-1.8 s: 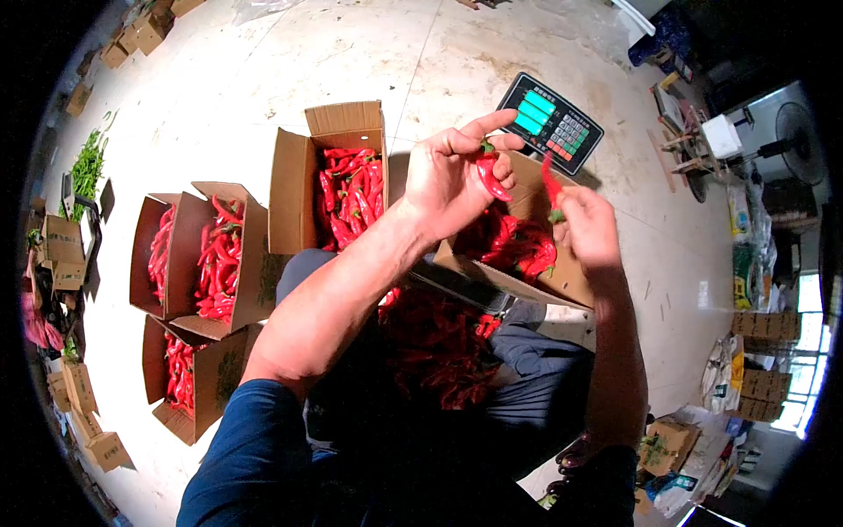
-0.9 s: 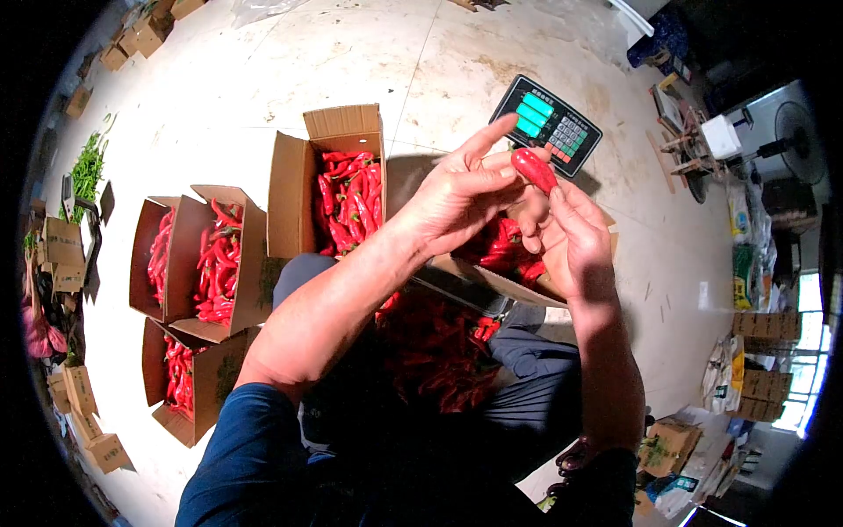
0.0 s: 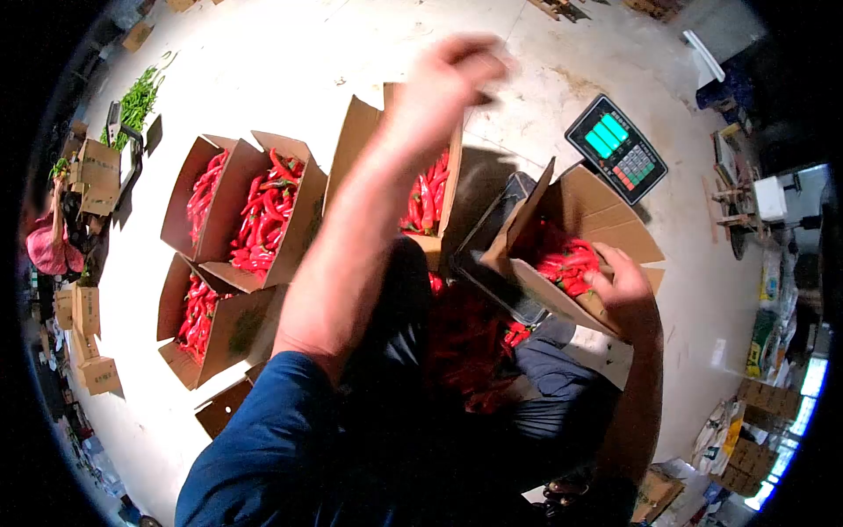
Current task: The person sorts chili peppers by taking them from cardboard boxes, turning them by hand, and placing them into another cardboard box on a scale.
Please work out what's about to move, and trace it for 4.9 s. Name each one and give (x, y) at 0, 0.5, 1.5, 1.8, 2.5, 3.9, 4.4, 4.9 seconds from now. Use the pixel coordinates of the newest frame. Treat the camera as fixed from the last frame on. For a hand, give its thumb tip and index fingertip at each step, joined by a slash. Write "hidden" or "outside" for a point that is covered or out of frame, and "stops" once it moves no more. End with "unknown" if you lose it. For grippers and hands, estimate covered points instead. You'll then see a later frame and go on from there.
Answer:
bunch of red chili peppers: hidden hidden hidden hidden (401, 167) (511, 190) (528, 234) (518, 245)
left hand: (512, 71)/(500, 50) (441, 206)/(431, 166) (439, 182)/(427, 164) (436, 179)/(424, 170) (415, 169)/(405, 160) (576, 116)/(604, 142) (586, 171)/(594, 176) (581, 195)/(603, 211)
right hand: (593, 276)/(598, 246) (575, 280)/(582, 254) (564, 287)/(566, 258) (566, 286)/(569, 255) (563, 289)/(566, 259) (622, 207)/(627, 181) (667, 214)/(667, 190) (644, 219)/(644, 191)

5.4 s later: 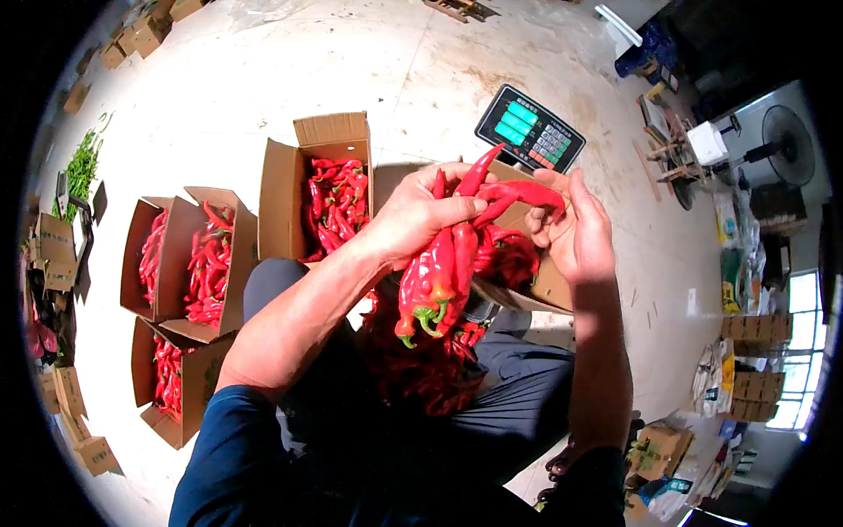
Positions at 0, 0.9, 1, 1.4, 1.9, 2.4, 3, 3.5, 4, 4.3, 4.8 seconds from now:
bunch of red chili peppers: (445, 253) (446, 240) (449, 236) (454, 227) (441, 229) (447, 234) (457, 227) (459, 218) (452, 212) stops
curved red chili pepper: (527, 194) (523, 248) hidden hidden hidden hidden hidden hidden hidden hidden hidden
long red chili pepper: hidden hidden hidden (498, 230) (518, 215) (506, 224) (522, 188) hidden hidden hidden hidden
slender red chili pepper: hidden hidden hidden hidden hidden hidden hidden hidden (510, 177) (517, 186) (490, 184)
left hand: (483, 206)/(491, 179) (471, 173)/(472, 175) (470, 168)/(472, 172) (476, 157)/(477, 165) (471, 175)/(473, 160) (486, 187)/(493, 166) (492, 173)/(487, 165) (479, 153)/(460, 151) (464, 133)/(462, 143) (489, 175)/(490, 152) (486, 169)/(477, 160)
right hand: (564, 181)/(541, 179) (548, 236)/(551, 224) (525, 231)/(522, 229) (504, 212)/(490, 207) (534, 198)/(498, 196) (512, 201)/(489, 218) (549, 183)/(520, 199) (531, 213)/(530, 205) (528, 193)/(499, 213) (544, 187)/(517, 230) (513, 197)/(492, 196)

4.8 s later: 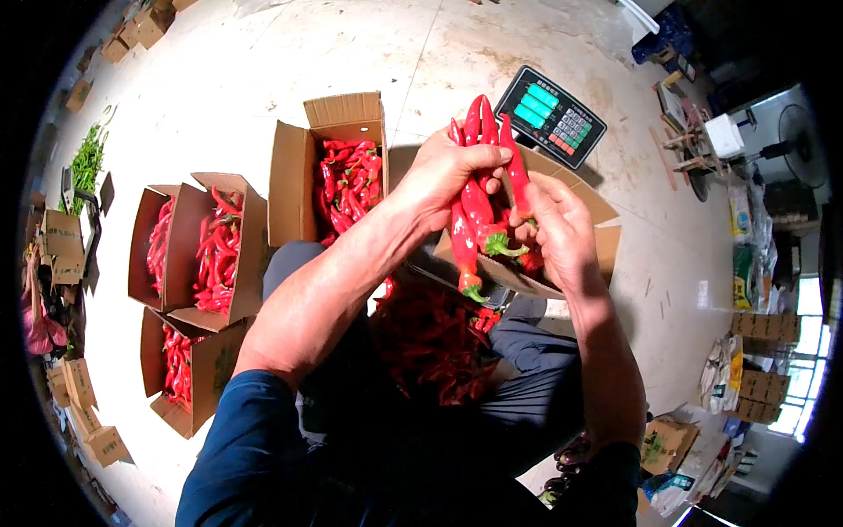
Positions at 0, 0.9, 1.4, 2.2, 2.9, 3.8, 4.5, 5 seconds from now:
bunch of red chili peppers: (473, 200) (473, 194) (465, 183) (466, 186) (477, 183) (452, 143) (482, 145) (472, 144)
large red chili pepper: hidden hidden (546, 162) (527, 173) (525, 194) hidden hidden hidden
red chili pepper with orange shoulder: hidden hidden (458, 237) (451, 242) (457, 247) (476, 215) (518, 189) (527, 182)
left hand: (512, 153)/(502, 143) (464, 97)/(474, 132) (469, 93)/(499, 112) (508, 147)/(507, 115) (526, 162)/(524, 144) (466, 109)/(469, 123) (523, 163)/(521, 152) (492, 124)/(504, 130)
right hand: (539, 183)/(516, 181) (489, 221)/(493, 203) (583, 178)/(561, 190) (546, 187)/(515, 199) (544, 192)/(503, 204) (475, 241)/(481, 215) (542, 184)/(505, 188) (538, 184)/(516, 187)

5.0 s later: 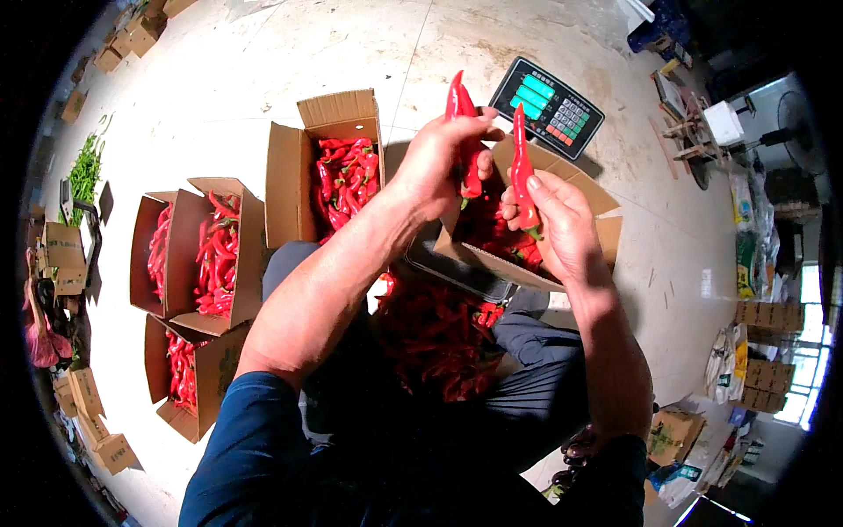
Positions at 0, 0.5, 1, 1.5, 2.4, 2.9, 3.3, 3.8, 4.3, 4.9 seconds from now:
bunch of red chili peppers: (465, 138) (479, 139) (492, 142) (496, 140) hidden hidden hidden hidden hidden hidden
tapered red chili pepper: hidden (487, 147) (503, 152) (516, 143) (518, 159) (530, 164) hidden hidden hidden hidden
pointed red chili pepper: hidden (465, 112) (478, 128) (484, 132) (483, 142) (488, 142) (493, 147) (524, 152) (521, 164) (542, 176)
left hand: (485, 117)/(498, 122) (478, 138)/(514, 117) (491, 150)/(520, 123) (501, 136)/(525, 117) (507, 144)/(516, 147) (514, 147)/(523, 148) (497, 137)/(517, 134) (526, 167)/(535, 150) (521, 164)/(525, 153) (414, 90)/(449, 104)
right hand: (534, 176)/(511, 180) (538, 190)/(539, 185) (498, 203)/(511, 189) (535, 190)/(524, 182) (545, 182)/(525, 176) (553, 185)/(533, 181) (565, 191)/(560, 187) (539, 182)/(533, 181) (537, 187)/(529, 186) (553, 204)/(547, 201)

